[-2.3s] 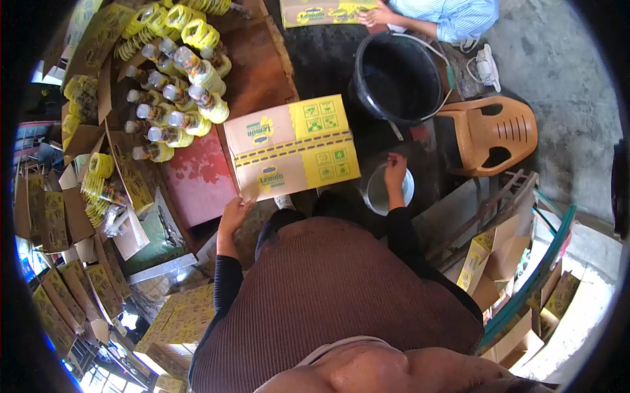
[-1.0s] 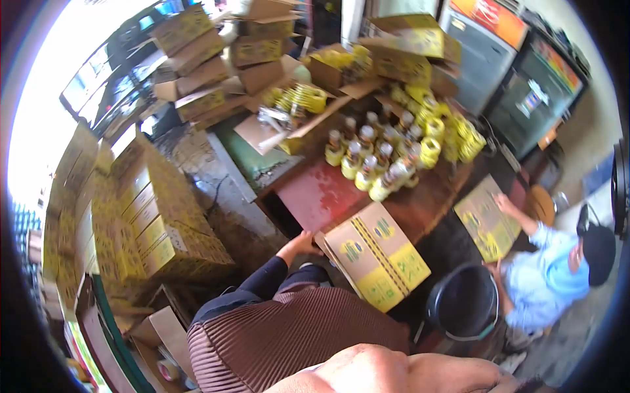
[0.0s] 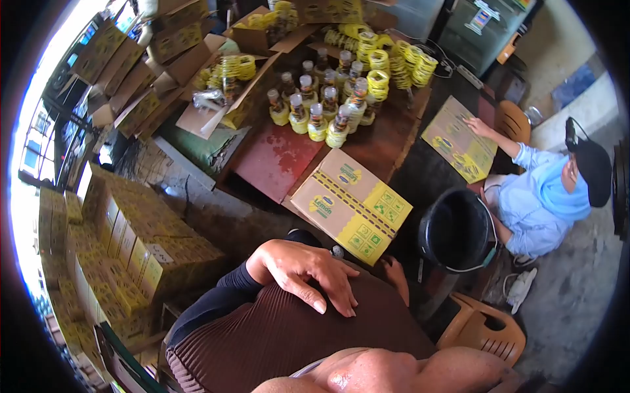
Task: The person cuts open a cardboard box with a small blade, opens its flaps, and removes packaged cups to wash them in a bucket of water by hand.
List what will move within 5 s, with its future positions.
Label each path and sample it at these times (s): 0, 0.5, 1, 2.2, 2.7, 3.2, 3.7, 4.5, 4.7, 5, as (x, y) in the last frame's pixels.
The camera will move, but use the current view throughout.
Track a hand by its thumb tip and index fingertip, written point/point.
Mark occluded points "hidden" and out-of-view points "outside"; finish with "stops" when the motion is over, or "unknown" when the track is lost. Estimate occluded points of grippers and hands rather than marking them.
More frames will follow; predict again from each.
small flat metal blade: (420, 270) hidden hidden (411, 263) (338, 186) (316, 171) (316, 172) (335, 182) (346, 191) (367, 197)
left hand: (316, 314)/(346, 314) (352, 269)/(371, 264) (315, 187)/(303, 173) (311, 186)/(308, 181) (310, 184)/(307, 178) (315, 184)/(308, 178) (314, 184)/(308, 179) (317, 189)/(316, 180) (313, 192)/(314, 183) (311, 191)/(312, 184)
right hand: (382, 258)/(385, 254) (420, 257)/(431, 256) (420, 259)/(433, 257) (410, 265)/(416, 263) (346, 188)/(344, 185) (326, 172)/(324, 169) (327, 172)/(324, 169) (344, 182)/(343, 180) (354, 189)/(351, 187) (374, 199)/(372, 196)

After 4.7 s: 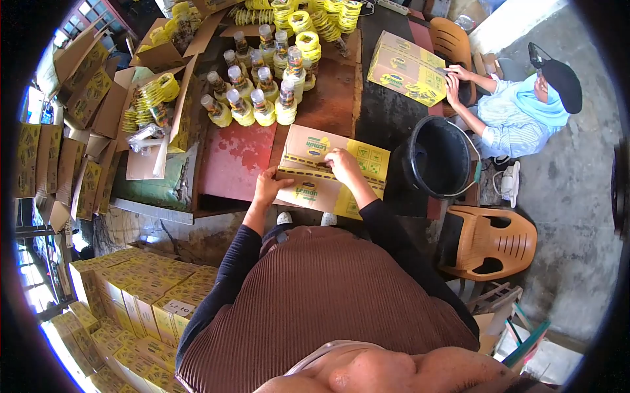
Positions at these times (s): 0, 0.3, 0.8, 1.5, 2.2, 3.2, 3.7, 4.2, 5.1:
small flat metal blade: (322, 164) (345, 161) (380, 180) (389, 184) (390, 193) (366, 182) (303, 175) (292, 158) hidden
left hand: (291, 179)/(288, 170) (289, 180)/(286, 172) (337, 186)/(337, 165) (350, 197)/(353, 182) (347, 210)/(349, 202) (350, 217)/(350, 209) (342, 224)/(340, 215) stops
right hand: (328, 159)/(325, 158) (352, 160)/(349, 158) (387, 181)/(387, 177) (394, 186)/(394, 182) (392, 188)/(392, 186) (371, 183)/(370, 178) (300, 169)/(299, 167) (296, 163)/(295, 161) (281, 147)/(281, 146)

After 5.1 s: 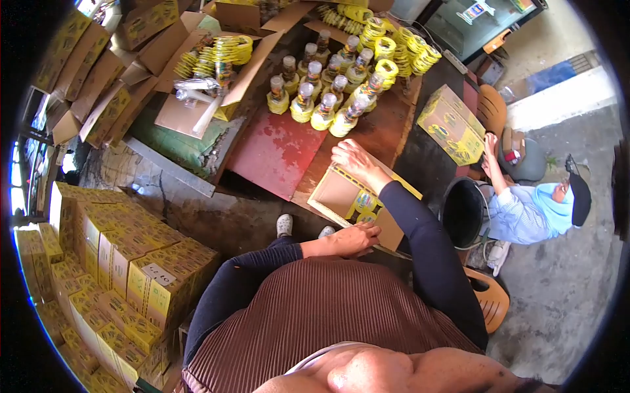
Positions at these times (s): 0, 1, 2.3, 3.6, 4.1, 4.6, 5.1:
left hand: (369, 249)/(375, 239) (382, 239)/(378, 232) (361, 215)/(337, 207) (325, 239)/(339, 216) (328, 221)/(343, 213) (329, 213)/(341, 205) (335, 211)/(344, 199)
right hand: (339, 158)/(338, 157) (412, 242)/(413, 239) (403, 243)/(390, 242) (369, 259)/(396, 245) (375, 251)/(395, 237) (384, 249)/(395, 235) (389, 223)/(399, 215)

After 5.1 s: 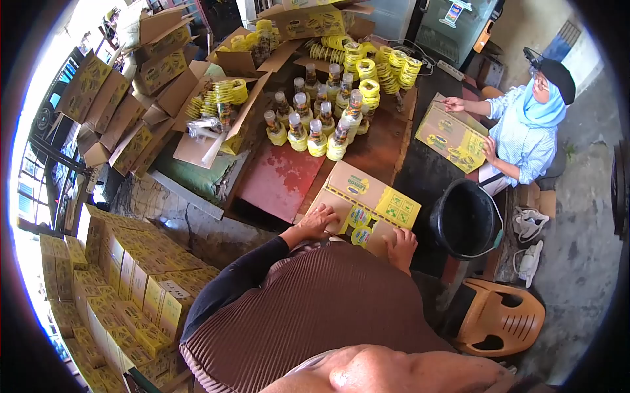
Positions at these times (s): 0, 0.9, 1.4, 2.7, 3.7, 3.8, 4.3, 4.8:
yellow and brown cardboard box of cups: (362, 210) (373, 202) (371, 204) stops
left hand: (329, 228)/(337, 215) (360, 189)/(366, 167) (372, 180)/(369, 165) (360, 196)/(362, 177) (352, 217)/(365, 200) (355, 216)/(364, 202) (323, 187)/(329, 160) (304, 182)/(300, 174)
right hand: (384, 236)/(396, 227) (393, 200)/(416, 183) (397, 189)/(412, 186) (381, 216)/(400, 202) (435, 239)/(442, 232) (435, 239)/(442, 233) (426, 241)/(429, 237) (424, 242)/(428, 240)

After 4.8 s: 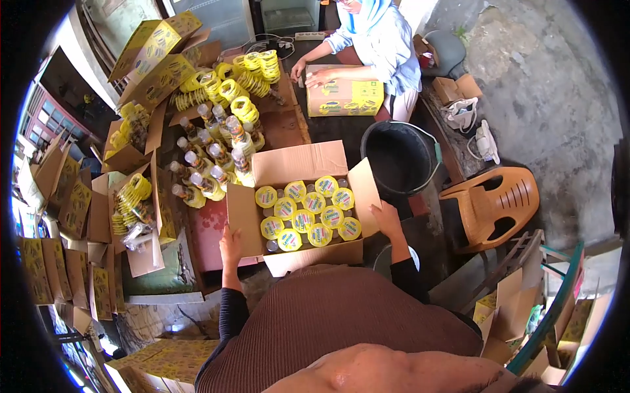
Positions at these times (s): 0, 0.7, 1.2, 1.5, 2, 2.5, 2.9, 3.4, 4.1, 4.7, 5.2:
left hand: (239, 227)/(231, 222) (258, 233)/(233, 220) (260, 232)/(239, 219) (260, 230)/(245, 219) (260, 229)/(246, 220) (259, 226)/(248, 220) (259, 225)/(249, 220) (258, 225)/(249, 219) (257, 225)/(247, 219) (270, 215)/(258, 205) (367, 184)/(361, 171)
right hand: (371, 204)/(374, 199) (397, 184)/(390, 187) (395, 187)/(390, 191) (339, 229)/(364, 212) (333, 244)/(352, 216) (372, 222)/(374, 217) (378, 224)/(375, 221) (378, 228)/(375, 224) (424, 181)/(434, 179) (436, 154)/(436, 161) (432, 139)/(434, 151)

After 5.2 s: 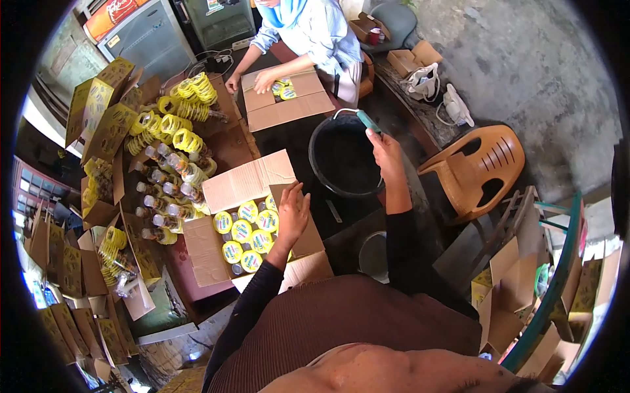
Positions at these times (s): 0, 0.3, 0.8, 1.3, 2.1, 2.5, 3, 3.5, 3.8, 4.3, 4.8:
yellow and brown cardboard box of cups: (256, 228) (256, 228) (256, 228) (256, 228) (256, 228) (256, 228) (256, 228) (256, 228) (256, 228) (256, 228) (272, 230)
black bucket with green handle grip: (349, 155) (376, 184) (406, 265) (386, 274) (376, 261) (378, 262) (378, 259) (381, 258) (386, 262) (418, 243) (402, 176)
left hand: (307, 193)/(299, 181) (333, 198)/(330, 192) (377, 255)/(374, 257) (360, 271)/(355, 269) (368, 259)/(364, 257) (382, 258)/(377, 257) (396, 257)/(391, 256) (394, 262)/(392, 258) (367, 244)/(371, 238) (265, 214)/(262, 206) (333, 216)/(327, 195)
right hand: (370, 127)/(376, 140) (401, 160)/(404, 179) (433, 255)/(430, 274) (406, 276)/(400, 288) (408, 261)/(401, 270) (413, 260)/(405, 266) (390, 271)/(402, 262) (401, 265)/(400, 269) (408, 270)/(406, 276) (429, 263)/(429, 269) (396, 209)/(401, 202)

